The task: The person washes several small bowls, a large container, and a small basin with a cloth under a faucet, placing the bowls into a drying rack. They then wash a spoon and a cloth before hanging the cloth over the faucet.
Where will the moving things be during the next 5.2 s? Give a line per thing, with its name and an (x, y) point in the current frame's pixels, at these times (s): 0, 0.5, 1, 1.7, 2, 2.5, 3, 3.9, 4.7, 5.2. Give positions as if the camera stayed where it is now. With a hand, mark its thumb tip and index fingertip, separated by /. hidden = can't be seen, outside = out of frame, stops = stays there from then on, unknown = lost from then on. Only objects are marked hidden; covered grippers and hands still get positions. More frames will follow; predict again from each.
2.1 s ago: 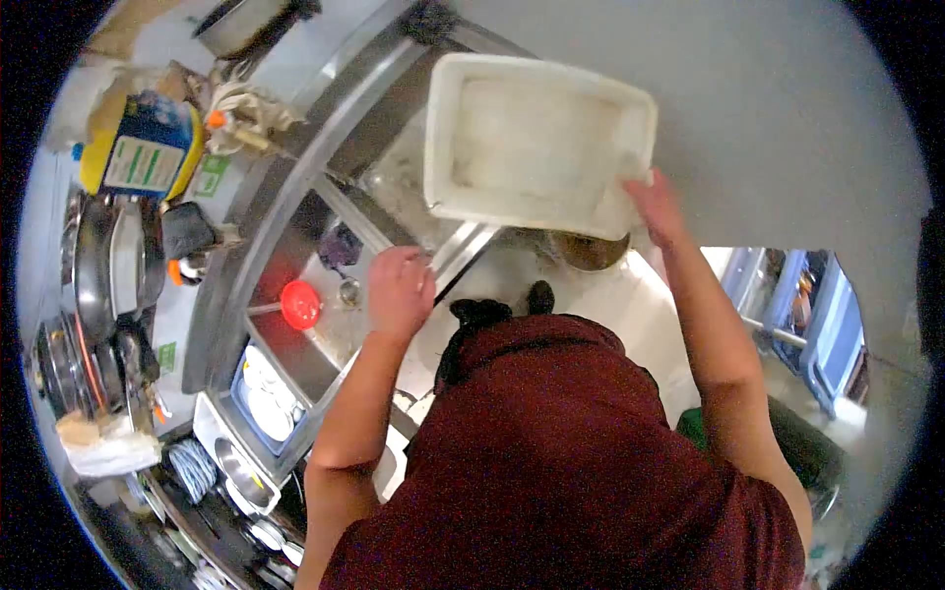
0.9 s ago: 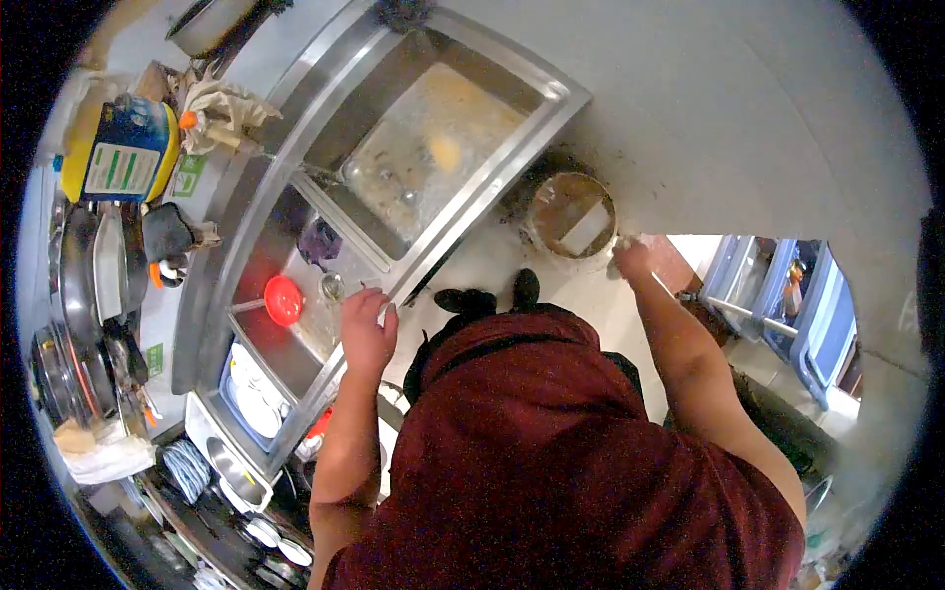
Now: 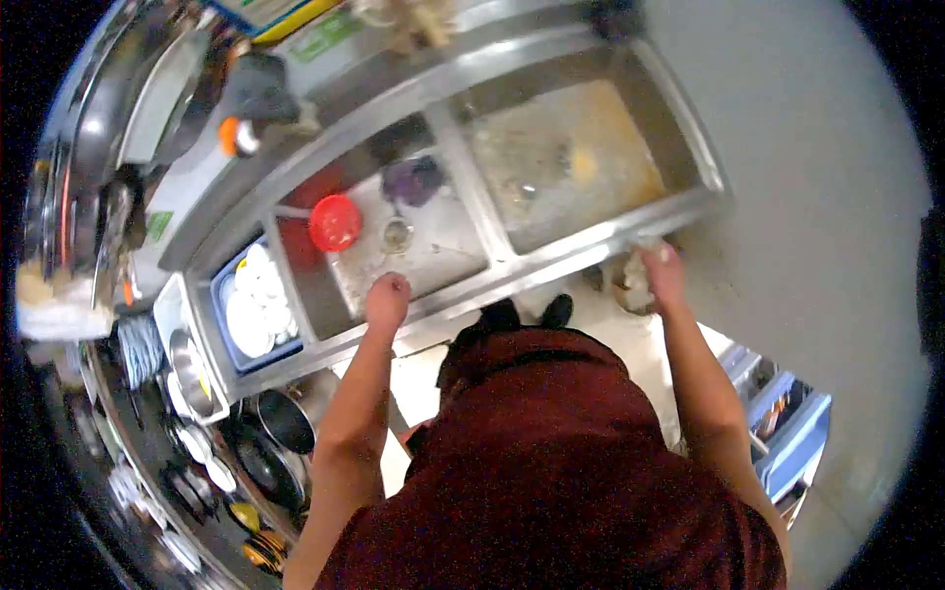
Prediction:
small red plastic basin: (334, 223) (334, 223) (337, 210) (406, 149) (399, 141) (440, 119) (470, 63) (682, 180) hidden hidden
small off-white dishcloth: (638, 273) (609, 257) (572, 226) (586, 224) (626, 234) (602, 216) (505, 21) (721, 214) (623, 182) (572, 170)
left hand: (404, 284)/(401, 283) (361, 247)/(362, 250) (336, 226)/(337, 227) (404, 195)/(402, 190) (411, 178)/(397, 163) (413, 147)/(414, 144) (451, 100)/(450, 86) (561, 145)/(556, 135) (472, 187)/(471, 187) (439, 191)/(440, 195)
right hand: (645, 257)/(651, 247) (612, 235)/(616, 235) (566, 207)/(578, 204) (576, 216)/(578, 204) (621, 221)/(626, 215) (596, 199)/(600, 190) (488, 20)/(503, 8) (718, 201)/(722, 196) (728, 226)/(727, 233) (567, 173)/(570, 173)

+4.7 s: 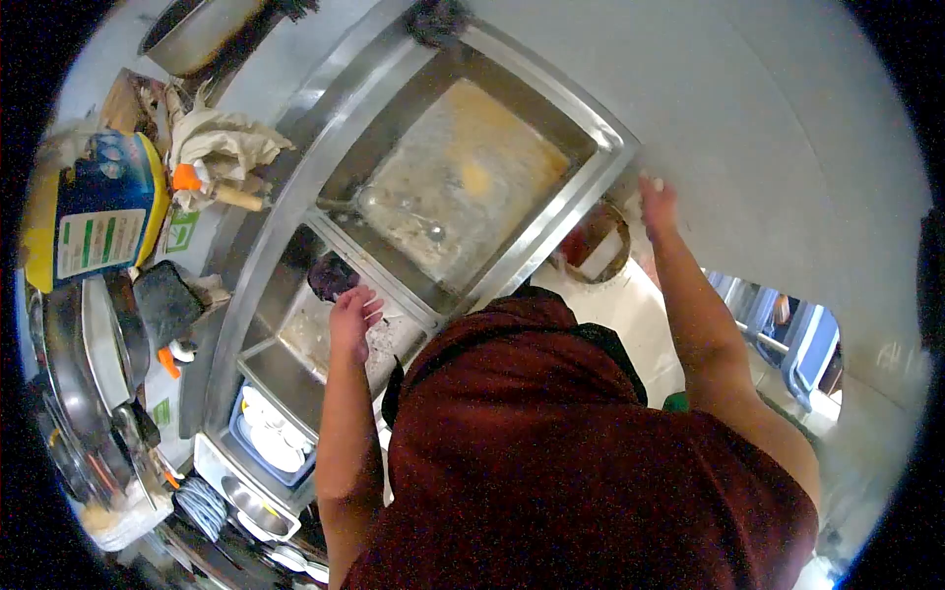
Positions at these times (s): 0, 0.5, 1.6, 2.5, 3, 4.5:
small off-white dishcloth: (509, 191) (460, 198) hidden (308, 213) (308, 224) (361, 288)
metal spoon: hidden hidden (336, 213) (296, 215) (286, 212) (262, 424)
left hand: (363, 292)/(366, 288) (344, 302)/(349, 300) (351, 242)/(362, 246) (318, 254)/(329, 251) (315, 252)/(325, 254) (266, 403)/(267, 400)
right hand: (639, 179)/(642, 183) (455, 204)/(460, 200) (365, 237)/(352, 229) (291, 212)/(301, 211) (300, 219)/(300, 228) (355, 294)/(359, 286)

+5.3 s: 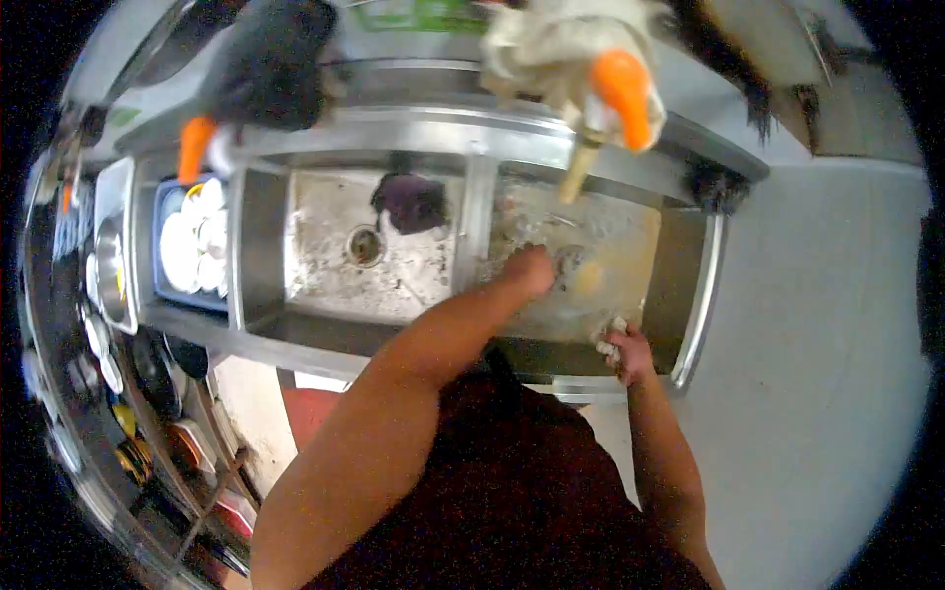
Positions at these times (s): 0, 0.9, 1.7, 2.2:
small off-white dishcloth: (611, 342) (610, 310) (510, 218) (521, 205)
metal spoon: hidden (537, 265) (534, 201) (545, 196)
left hand: (544, 267)/(538, 264) (525, 271)/(515, 270) (493, 238)/(488, 242) (507, 237)/(511, 248)
right hand: (608, 337)/(610, 324) (615, 304)/(610, 291) (521, 187)/(517, 189) (528, 186)/(517, 192)

